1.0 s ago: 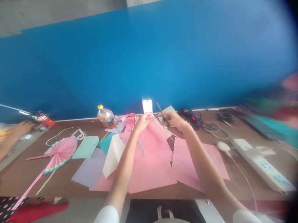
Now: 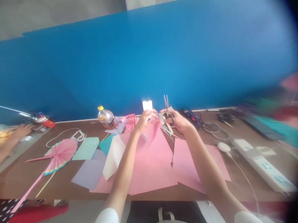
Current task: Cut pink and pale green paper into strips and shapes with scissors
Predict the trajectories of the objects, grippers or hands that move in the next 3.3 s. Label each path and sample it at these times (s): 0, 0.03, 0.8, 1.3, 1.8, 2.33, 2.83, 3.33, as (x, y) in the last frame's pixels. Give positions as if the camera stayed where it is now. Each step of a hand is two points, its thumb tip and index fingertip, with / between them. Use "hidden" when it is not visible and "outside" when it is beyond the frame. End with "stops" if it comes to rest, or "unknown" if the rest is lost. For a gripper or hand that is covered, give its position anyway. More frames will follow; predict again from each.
black-handled scissors: (168, 110) (168, 110) (174, 108) (172, 108) (165, 109) (163, 111) (162, 128) (170, 135)
small pink paper sheet with pale edging: (152, 130) (152, 130) (166, 132) (165, 136) (180, 143) (171, 144) (142, 143) (145, 143)
left hand: (158, 120)/(157, 118) (159, 121)/(159, 119) (167, 122)/(169, 120) (166, 122)/(168, 121) (160, 117)/(161, 114) (158, 120)/(156, 122) (137, 124)/(134, 126) (145, 126)/(144, 128)
right hand: (165, 122)/(161, 113) (165, 122)/(161, 112) (168, 117)/(161, 113) (168, 118)/(160, 114) (164, 116)/(159, 109) (161, 119)/(159, 112) (162, 133)/(160, 132) (160, 124)/(160, 121)

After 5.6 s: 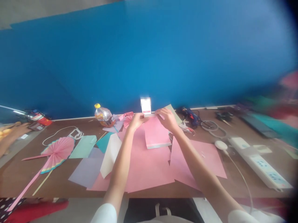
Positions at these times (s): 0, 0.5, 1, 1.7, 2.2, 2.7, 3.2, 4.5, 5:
small pink paper sheet with pale edging: (156, 132) (156, 134) (149, 136) (148, 138) (149, 137) (149, 135) hidden (143, 127) (150, 131)
pale green paper strip: hidden hidden hidden hidden hidden hidden (151, 137) (157, 118) (155, 114)
white tape backing strip: (157, 115) (158, 117) hidden hidden hidden (158, 118) (178, 112) hidden hidden
right hand: (159, 115)/(154, 114) (155, 117)/(151, 115) (153, 119)/(149, 115) (154, 119)/(150, 113) (153, 119)/(151, 112) (161, 115)/(158, 109) (180, 112)/(181, 107) (163, 119)/(164, 120) (159, 114)/(161, 115)

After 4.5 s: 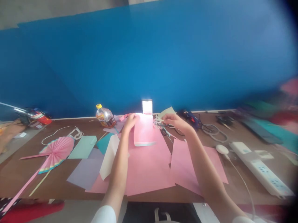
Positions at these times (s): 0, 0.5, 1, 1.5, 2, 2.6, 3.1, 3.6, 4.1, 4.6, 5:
small pink paper sheet with pale edging: (144, 129) (151, 134) (152, 132) (151, 135) (153, 134) stops
pale green paper strip: (159, 120) (157, 117) (155, 115) stops
left hand: (138, 117)/(136, 119) (147, 117)/(146, 115) (149, 114)/(151, 115) (154, 117)/(155, 118) (155, 119)/(153, 115) (156, 118)/(156, 113) stops
right hand: (165, 122)/(166, 123) (162, 117)/(163, 118) (161, 117)/(162, 119) (155, 121)/(155, 122) (158, 117)/(158, 120) stops

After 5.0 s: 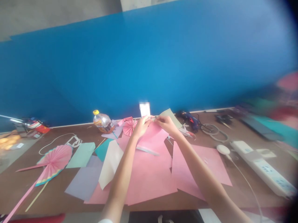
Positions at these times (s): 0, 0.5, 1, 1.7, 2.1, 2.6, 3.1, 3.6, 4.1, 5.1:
small pink paper sheet with pale edging: (152, 138) (151, 136) (148, 133) (150, 132) (152, 132) (150, 132) (151, 129) (154, 126) (155, 129) (158, 130)
pale green paper strip: (152, 118) (153, 118) (152, 116) (152, 116) (153, 115) (153, 114) (152, 115) (155, 112) (158, 112) (158, 113)
left hand: (153, 120)/(155, 117) (147, 117)/(148, 114) (142, 116)/(144, 113) (146, 119)/(147, 116) (148, 119)/(148, 115) (146, 116)/(147, 114) (143, 114)/(145, 112) (145, 115)/(148, 112) (147, 115)/(150, 112) (147, 116)/(151, 113)
right hand: (155, 120)/(156, 123) (159, 120)/(158, 122) (162, 118)/(164, 121) (162, 116)/(163, 121) (164, 115)/(163, 119) (164, 115)/(163, 118) (164, 116)/(163, 119) (167, 114)/(166, 117) (168, 113)/(168, 117) (169, 112)/(168, 116)

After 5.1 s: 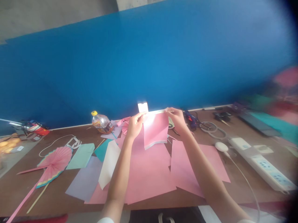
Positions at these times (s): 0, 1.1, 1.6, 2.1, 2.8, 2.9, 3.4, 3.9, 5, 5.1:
left hand: (145, 116)/(148, 112) (145, 116)/(142, 114) (145, 117)/(146, 114) (146, 117)/(146, 115) (144, 117)/(144, 116) (145, 117)/(145, 116) (146, 117)/(146, 116) (147, 118)/(148, 115) (150, 119)/(153, 115) (151, 119)/(153, 116)
right hand: (166, 111)/(166, 114) (165, 111)/(165, 115) (166, 111)/(164, 113) (165, 110)/(164, 113) (163, 111)/(162, 112) (164, 110)/(162, 111) (165, 110)/(165, 113) (166, 109)/(165, 111) (167, 108)/(164, 107) (167, 109)/(163, 108)

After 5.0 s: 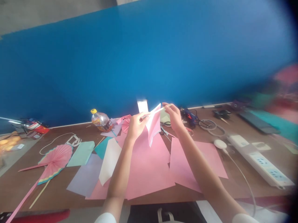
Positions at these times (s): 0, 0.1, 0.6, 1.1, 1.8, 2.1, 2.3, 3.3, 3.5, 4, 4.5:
small pink paper sheet with pale edging: (154, 124) (154, 125) (156, 127) (160, 126) (161, 125) (159, 123) (157, 124) (153, 124) (154, 125) (157, 125) (163, 129)
left hand: (150, 117)/(152, 113) (150, 117)/(153, 113) (150, 117)/(151, 115) (150, 119)/(148, 117) (153, 123)/(154, 120) (154, 121)/(152, 119) (155, 123)/(154, 118) (150, 117)/(149, 112) (149, 117)/(148, 112) (155, 121)/(155, 112) (158, 124)/(158, 115)
right hand: (167, 106)/(163, 105) (166, 107)/(163, 106) (166, 106)/(167, 111) (166, 107)/(166, 109) (164, 109)/(163, 111) (163, 108)/(160, 106) (163, 108)/(159, 107) (162, 110)/(161, 112) (161, 112)/(159, 113) (167, 105)/(164, 105) (165, 106)/(162, 106)

